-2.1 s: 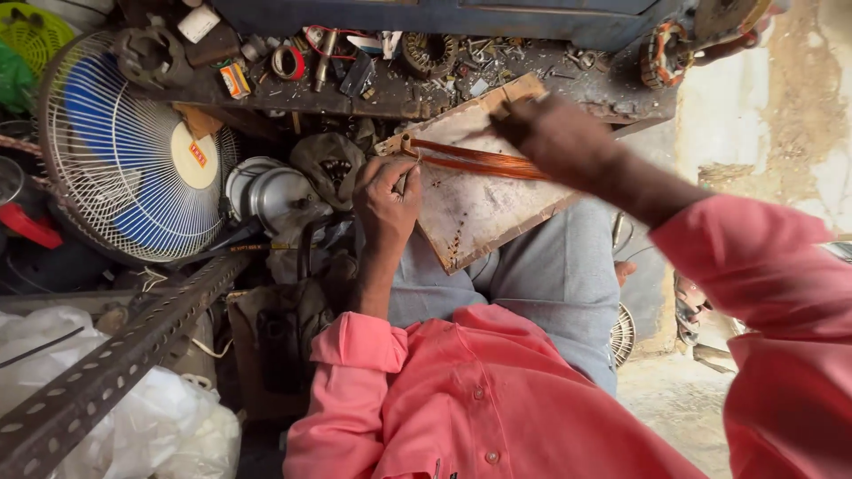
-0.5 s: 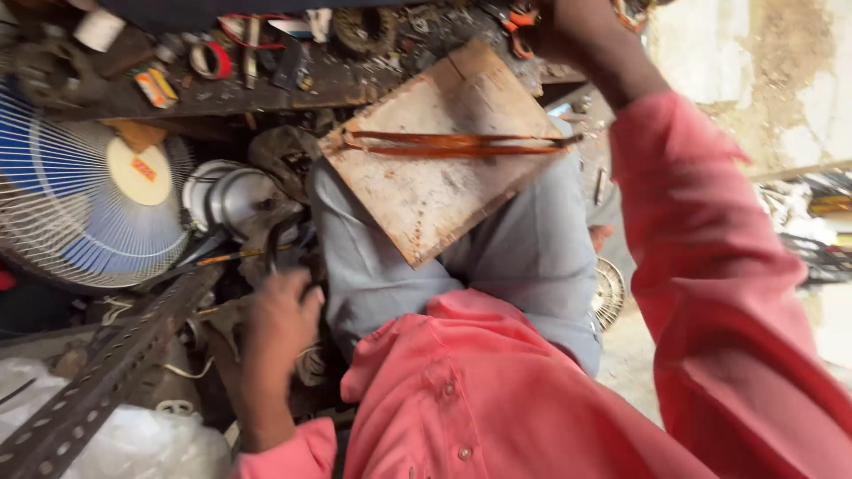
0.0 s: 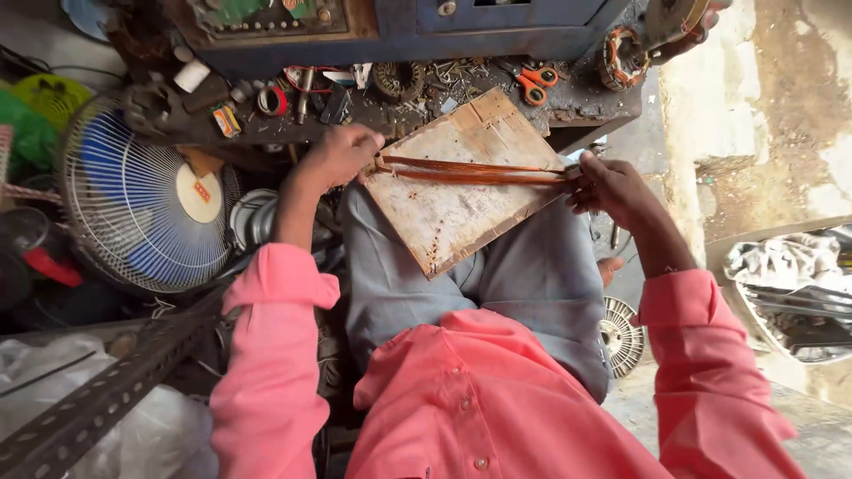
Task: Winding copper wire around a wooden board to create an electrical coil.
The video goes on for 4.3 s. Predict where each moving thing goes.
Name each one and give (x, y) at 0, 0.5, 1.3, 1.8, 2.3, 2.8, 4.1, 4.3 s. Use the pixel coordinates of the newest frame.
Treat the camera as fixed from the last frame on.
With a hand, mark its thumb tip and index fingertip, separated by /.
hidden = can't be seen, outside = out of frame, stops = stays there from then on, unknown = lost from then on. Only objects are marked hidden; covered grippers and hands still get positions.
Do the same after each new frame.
left hand: (372, 134)/(373, 132) (384, 147)/(385, 153) (352, 153)/(352, 145) (401, 173)/(401, 165) (383, 172)/(388, 174) (389, 172)/(388, 174) (328, 167)/(343, 169) (344, 180)/(365, 186)
right hand: (586, 154)/(567, 176) (580, 158)/(565, 178) (576, 152)/(564, 174) (576, 156)/(563, 175) (578, 156)/(567, 178) (439, 194)/(436, 171) (417, 184)/(422, 175) (407, 190)/(408, 179)

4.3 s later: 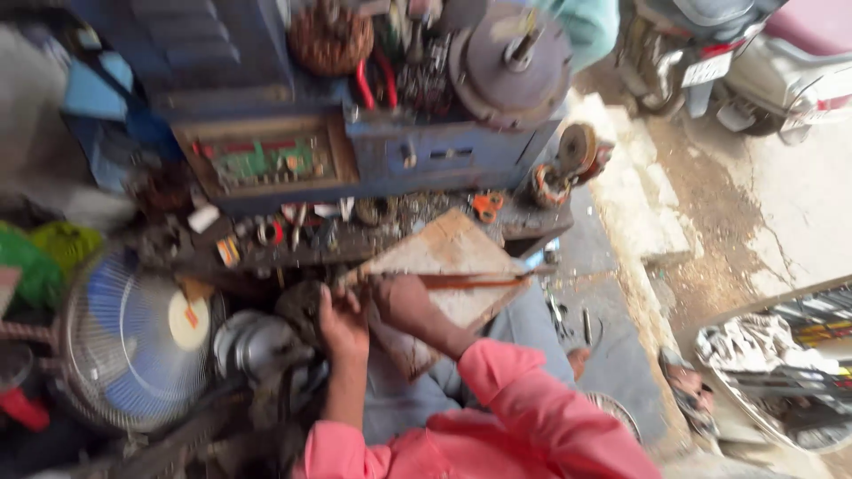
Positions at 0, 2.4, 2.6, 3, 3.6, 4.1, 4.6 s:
wooden winding board with pegs: (437, 286) (447, 295) (454, 297) (456, 291) (425, 283) stops
copper wire coil: (446, 281) (460, 287) (464, 289) (471, 282) (437, 282) stops
left hand: (321, 292)/(339, 296) (396, 445)/(332, 384) (434, 324)/(427, 294) (395, 312)/(392, 302) (366, 314)/(358, 307) (362, 309)/(359, 315) (369, 307)/(362, 310)
right hand: (377, 295)/(377, 285) (399, 319)/(394, 296) (399, 314)/(396, 296) (406, 294)/(400, 286) (384, 306)/(376, 300) stops

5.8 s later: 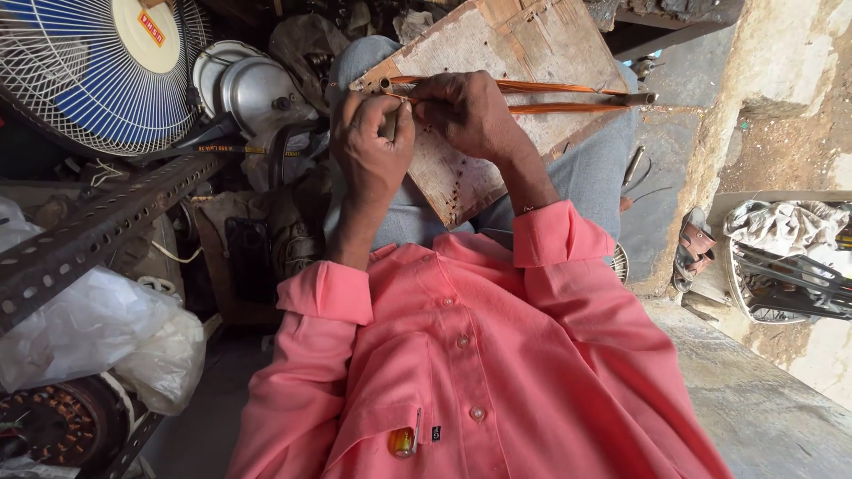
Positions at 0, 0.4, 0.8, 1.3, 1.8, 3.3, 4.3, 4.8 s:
left hand: (404, 103)/(395, 101) (378, 112)/(374, 111) (402, 108)/(395, 104) (389, 104)/(390, 106) (405, 103)/(402, 107) (413, 101)/(401, 106) (400, 102)/(400, 85) (355, 117)/(354, 122)

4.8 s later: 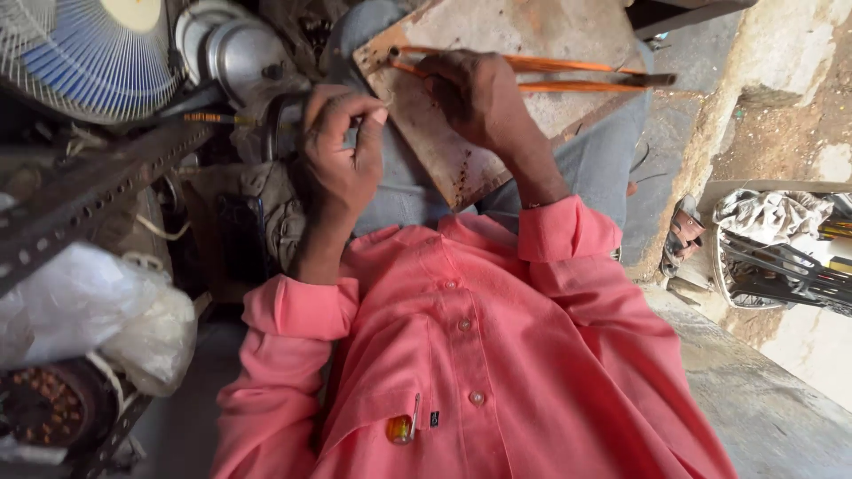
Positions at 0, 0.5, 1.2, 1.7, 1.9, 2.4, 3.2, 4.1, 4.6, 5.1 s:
wooden winding board with pegs: (498, 79) (498, 83) (507, 80) (513, 82) (518, 82) (522, 83) (518, 79) (510, 80) stops
copper wire coil: (522, 73) (522, 79) (542, 72) (546, 72) (543, 73) (545, 73) (543, 66) (572, 67) (534, 66) (533, 70)
left hand: (358, 96)/(357, 102) (369, 129)/(363, 125) (423, 94)/(419, 99) (426, 86)/(428, 84) (437, 87)/(431, 78) (433, 86)/(441, 68) (429, 75)/(442, 60) (439, 73)/(433, 61) (428, 79)/(441, 51) (432, 79)/(442, 54)
right hand: (432, 87)/(420, 64) (437, 88)/(427, 79) (459, 85)/(461, 77) (458, 96)/(456, 80) (474, 115)/(474, 96) (500, 106)/(495, 108) (468, 97)/(462, 67) (504, 22)/(513, 15) (457, 94)/(453, 73) (464, 75)/(451, 73)

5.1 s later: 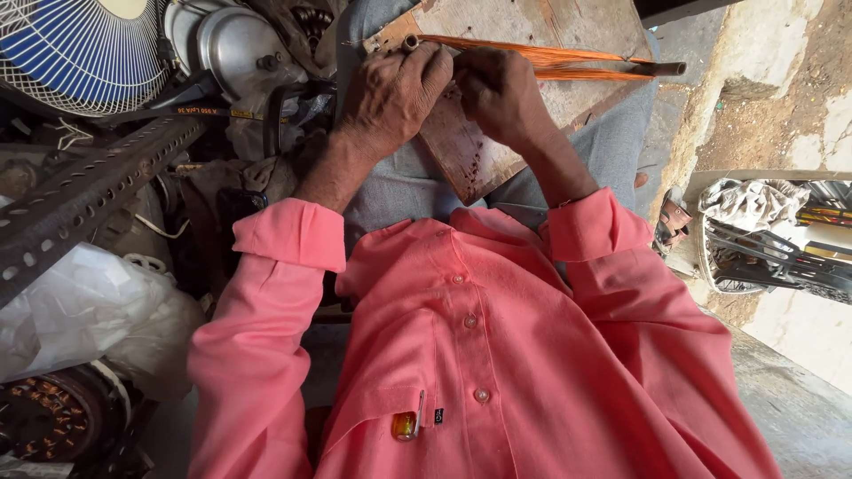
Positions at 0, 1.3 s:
left hand: (432, 73)/(443, 47) (443, 91)/(443, 76)
right hand: (465, 68)/(452, 66) (456, 72)/(450, 85)

